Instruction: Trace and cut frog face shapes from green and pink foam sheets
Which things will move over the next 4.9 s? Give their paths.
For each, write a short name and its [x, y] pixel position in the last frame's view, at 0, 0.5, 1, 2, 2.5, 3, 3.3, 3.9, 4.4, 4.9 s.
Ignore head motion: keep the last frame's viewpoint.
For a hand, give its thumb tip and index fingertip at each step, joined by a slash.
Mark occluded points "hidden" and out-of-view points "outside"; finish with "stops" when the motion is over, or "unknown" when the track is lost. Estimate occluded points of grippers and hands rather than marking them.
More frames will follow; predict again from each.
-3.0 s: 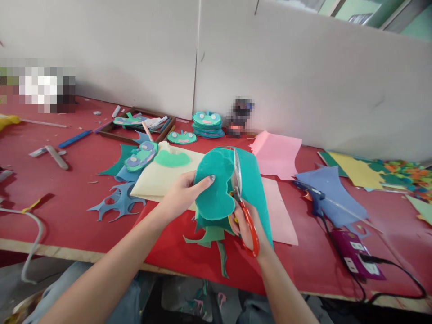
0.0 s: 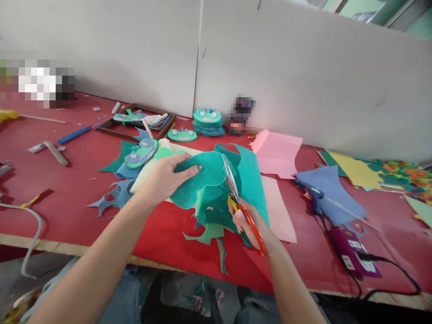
dark green frog face cutout: [198, 178] [197, 179] [197, 178] [204, 189] [201, 187] [200, 190] [203, 192] [200, 192] [201, 194] [209, 193]
left hand: [200, 167]/[195, 165] [200, 167]/[195, 169] [201, 167]/[197, 169] [210, 171]/[208, 178] [207, 170]/[208, 174] [207, 171]/[208, 179] [210, 173]/[211, 181] [212, 172]/[213, 178] stops

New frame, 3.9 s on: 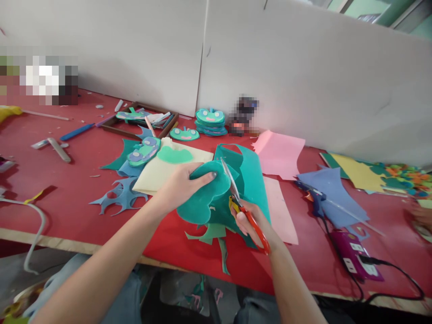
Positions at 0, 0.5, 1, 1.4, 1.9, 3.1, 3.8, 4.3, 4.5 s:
dark green frog face cutout: [204, 192] [205, 193] [213, 193] [209, 194] [199, 194] [192, 175] [202, 184] stops
left hand: [217, 172]/[217, 177] [217, 173]/[218, 178] [219, 171]/[219, 177] [219, 172]/[219, 176] [213, 173]/[216, 177] [215, 166]/[213, 194] [224, 177]/[217, 204] stops
right hand: [238, 214]/[237, 218] [236, 213]/[234, 218] [230, 208]/[229, 215] [231, 208]/[231, 216] [229, 212]/[235, 220] [227, 208]/[231, 215] [239, 207]/[231, 213] stops

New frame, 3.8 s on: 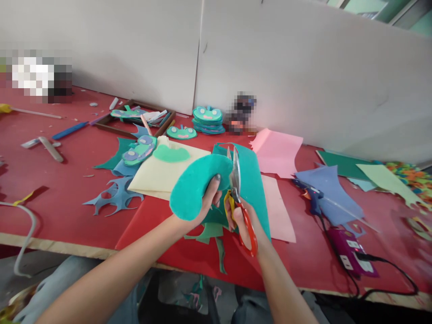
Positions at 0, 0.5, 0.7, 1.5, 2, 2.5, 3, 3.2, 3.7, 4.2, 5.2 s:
dark green frog face cutout: [198, 183] [198, 183] [198, 184] [194, 170] [191, 157] [195, 161] [196, 161] [196, 161] [194, 152] [194, 152] [194, 146]
left hand: [221, 176]/[214, 203] [220, 176]/[213, 202] [221, 176]/[213, 202] [217, 173]/[201, 195] [212, 168]/[202, 191] [210, 182]/[206, 195] [211, 181]/[206, 197] [211, 181]/[203, 198] [213, 170]/[199, 194] [212, 169]/[202, 195] [209, 163]/[199, 180]
right hand: [236, 207]/[229, 212] [234, 207]/[229, 212] [235, 207]/[230, 214] [234, 207]/[233, 215] [231, 206]/[230, 214] [232, 205]/[225, 210] [230, 206]/[229, 214] [231, 205]/[230, 214] [229, 206]/[229, 214] stops

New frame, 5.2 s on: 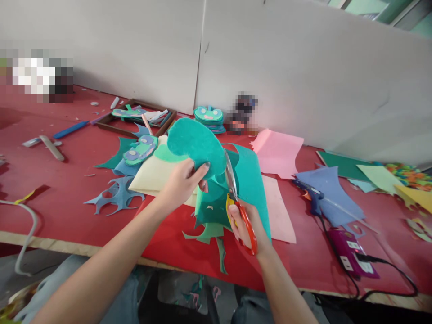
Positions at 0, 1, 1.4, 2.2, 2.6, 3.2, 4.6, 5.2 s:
scissors with red and yellow handles: [234, 195] [258, 188] [265, 192] [271, 194] [274, 196] [245, 181] [236, 178] [236, 178]
dark green frog face cutout: [196, 146] [210, 165] [204, 161] [206, 155] [214, 159] [212, 159] [237, 162] [242, 160]
light green frog face cutout: [166, 154] [166, 154] [166, 154] [166, 154] [166, 154] [166, 154] [172, 153] [196, 133]
large dark green foam sheet: [242, 188] [242, 188] [236, 196] [234, 195] [236, 196] [231, 196] stops
left hand: [210, 164]/[201, 181] [211, 177]/[200, 184] [207, 174]/[201, 175] [203, 170]/[200, 167] [204, 169]/[202, 168] [202, 162]/[198, 174] [188, 167]/[187, 163] [208, 164]/[204, 144]
right hand: [228, 204]/[231, 215] [249, 178]/[246, 191] [254, 179]/[256, 189] [262, 175]/[253, 180] [263, 175]/[249, 186] [244, 178]/[233, 179] [247, 168]/[247, 179] [251, 166]/[249, 176]

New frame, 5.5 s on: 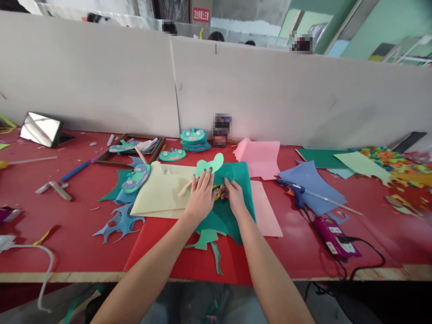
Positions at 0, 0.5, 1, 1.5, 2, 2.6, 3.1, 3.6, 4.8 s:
dark green frog face cutout: [229, 173] [228, 173] [224, 173] [220, 175] [220, 177] stops
light green frog face cutout: [210, 166] [217, 173] [224, 172] [220, 173] [220, 176] stops
left hand: [216, 190]/[216, 173] [225, 199]/[225, 183] [206, 180]/[206, 171] [205, 180]/[203, 175] [204, 179]/[203, 180] [203, 180]/[203, 180] [203, 181]/[203, 181] [203, 181]/[203, 181] [207, 182]/[205, 183]
right hand: [225, 179]/[225, 184] [230, 177]/[223, 183] [232, 177]/[232, 186] [226, 178]/[228, 187] [238, 174]/[231, 181] [238, 175]/[232, 185] [233, 176]/[234, 173] stops

